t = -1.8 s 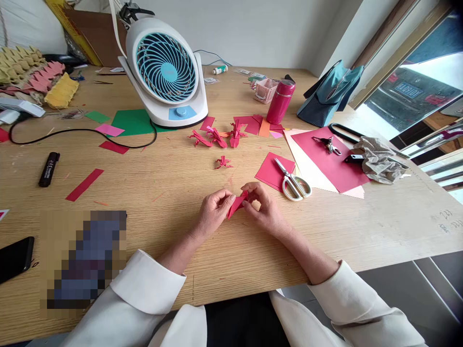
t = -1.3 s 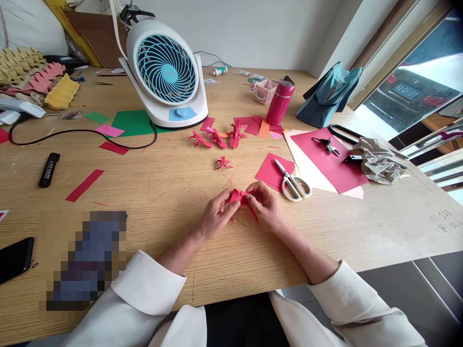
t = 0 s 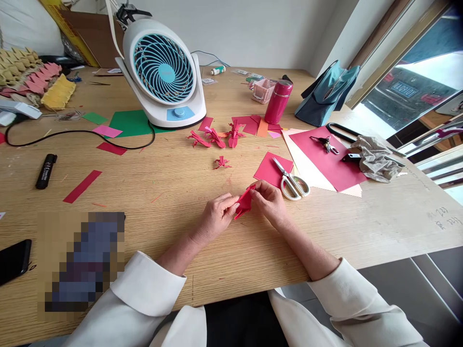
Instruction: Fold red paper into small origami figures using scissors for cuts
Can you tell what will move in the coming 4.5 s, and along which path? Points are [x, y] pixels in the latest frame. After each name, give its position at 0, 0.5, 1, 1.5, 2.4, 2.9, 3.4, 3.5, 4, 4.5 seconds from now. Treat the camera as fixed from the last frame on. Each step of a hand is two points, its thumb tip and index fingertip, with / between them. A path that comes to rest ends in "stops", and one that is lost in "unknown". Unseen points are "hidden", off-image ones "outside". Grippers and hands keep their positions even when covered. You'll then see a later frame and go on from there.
red folded paper figure: [244, 202] [245, 202] [244, 203] [245, 204] [239, 206] [239, 209] [238, 212] [239, 212] [240, 213] [242, 216]
left hand: [239, 204]/[243, 204] [238, 205]/[243, 206] [238, 204]/[241, 209] [238, 205]/[242, 207] [234, 193]/[233, 210] [238, 198]/[244, 201] [241, 201]/[249, 203] [242, 201]/[250, 205] [242, 204]/[251, 202] [244, 207]/[252, 208]
right hand: [248, 189]/[253, 194] [253, 186]/[255, 189] [250, 188]/[252, 191] [253, 186]/[254, 193] [243, 197]/[245, 200] [242, 200]/[244, 204] [241, 202]/[242, 205] [242, 201]/[243, 205] [243, 201]/[245, 205] [245, 198]/[249, 203]

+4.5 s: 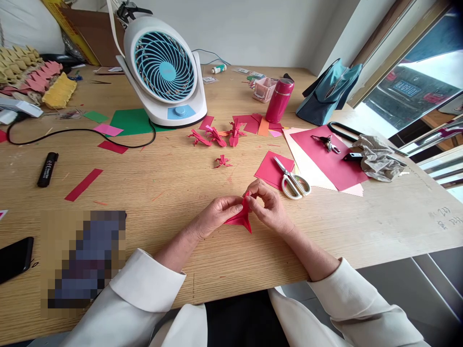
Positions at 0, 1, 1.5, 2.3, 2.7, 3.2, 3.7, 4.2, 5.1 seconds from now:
left hand: [245, 206]/[253, 207] [247, 205]/[251, 208] [247, 205]/[248, 212] [246, 204]/[249, 211] [246, 203]/[247, 210] [245, 202]/[241, 215] stops
right hand: [245, 197]/[249, 202] [246, 196]/[247, 198] [250, 192]/[251, 196] [249, 193]/[251, 198] [249, 193]/[250, 191] [241, 199]/[244, 201] [241, 198]/[245, 201] [241, 198]/[244, 201] [243, 197]/[239, 202]

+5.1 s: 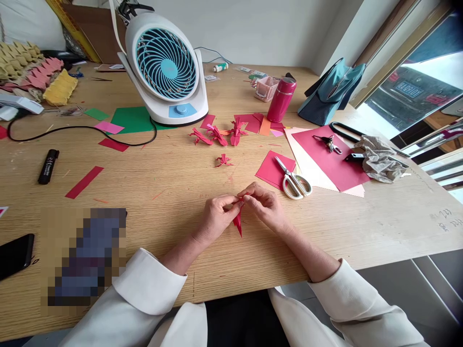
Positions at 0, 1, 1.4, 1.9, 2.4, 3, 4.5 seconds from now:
red folded paper figure: [238, 218] [241, 200] [241, 198] [241, 204] [237, 211] [246, 206] [243, 197]
left hand: [244, 202]/[241, 212] [245, 200]/[236, 201] [244, 197]/[238, 198] [242, 196]/[237, 200] [241, 198]/[238, 202] [241, 198]/[241, 203] [241, 197]/[237, 201]

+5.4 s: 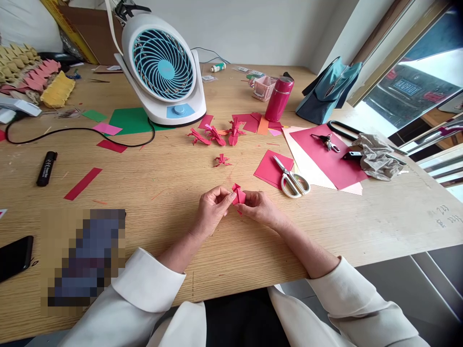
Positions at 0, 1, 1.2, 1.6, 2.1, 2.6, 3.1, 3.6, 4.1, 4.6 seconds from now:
red folded paper figure: [239, 196] [233, 192] [233, 192] [233, 192] [232, 191] [235, 194] [227, 189] [238, 197] [236, 202] [236, 201]
left hand: [236, 194]/[230, 202] [233, 190]/[223, 200] [232, 190]/[221, 200] [230, 189]/[221, 202] [229, 188]/[219, 201] [230, 190]/[220, 204] [226, 185]/[215, 198] [234, 193]/[228, 206] [238, 195]/[233, 203] [237, 194]/[233, 202]

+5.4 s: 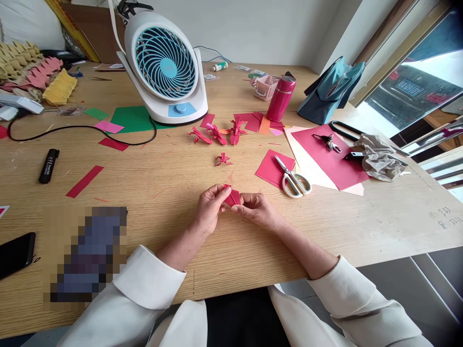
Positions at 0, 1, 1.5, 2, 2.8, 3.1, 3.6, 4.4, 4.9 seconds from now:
left hand: [235, 189]/[228, 196] [227, 183]/[220, 189] [232, 184]/[226, 195] [229, 186]/[224, 199] [232, 188]/[223, 203] [233, 188]/[224, 203] [231, 189]/[225, 201] [234, 189]/[231, 189] [228, 192]/[241, 186]
right hand: [232, 210]/[243, 213] [232, 208]/[239, 212] [232, 204]/[244, 211] [232, 206]/[245, 212] [231, 212]/[245, 214] [230, 213]/[246, 215] [230, 216]/[244, 219] [236, 207]/[233, 202] [242, 195]/[243, 193]

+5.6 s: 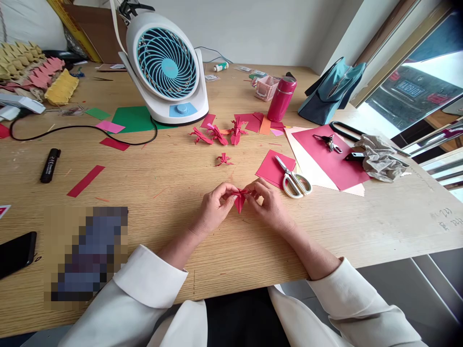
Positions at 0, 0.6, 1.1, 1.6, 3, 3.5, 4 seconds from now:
red folded paper figure: [240, 199] [238, 207] stops
left hand: [236, 196]/[239, 193] [234, 204]/[235, 207] [235, 209]/[239, 211] [234, 213]/[244, 208] [232, 216]/[242, 211] [232, 214]/[239, 216] [231, 211]/[237, 214]
right hand: [247, 195]/[244, 196] [245, 205]/[243, 207] [246, 204]/[245, 209] [244, 200]/[244, 201] [254, 213]/[237, 205] [253, 212]/[235, 203] [250, 214]/[233, 205]

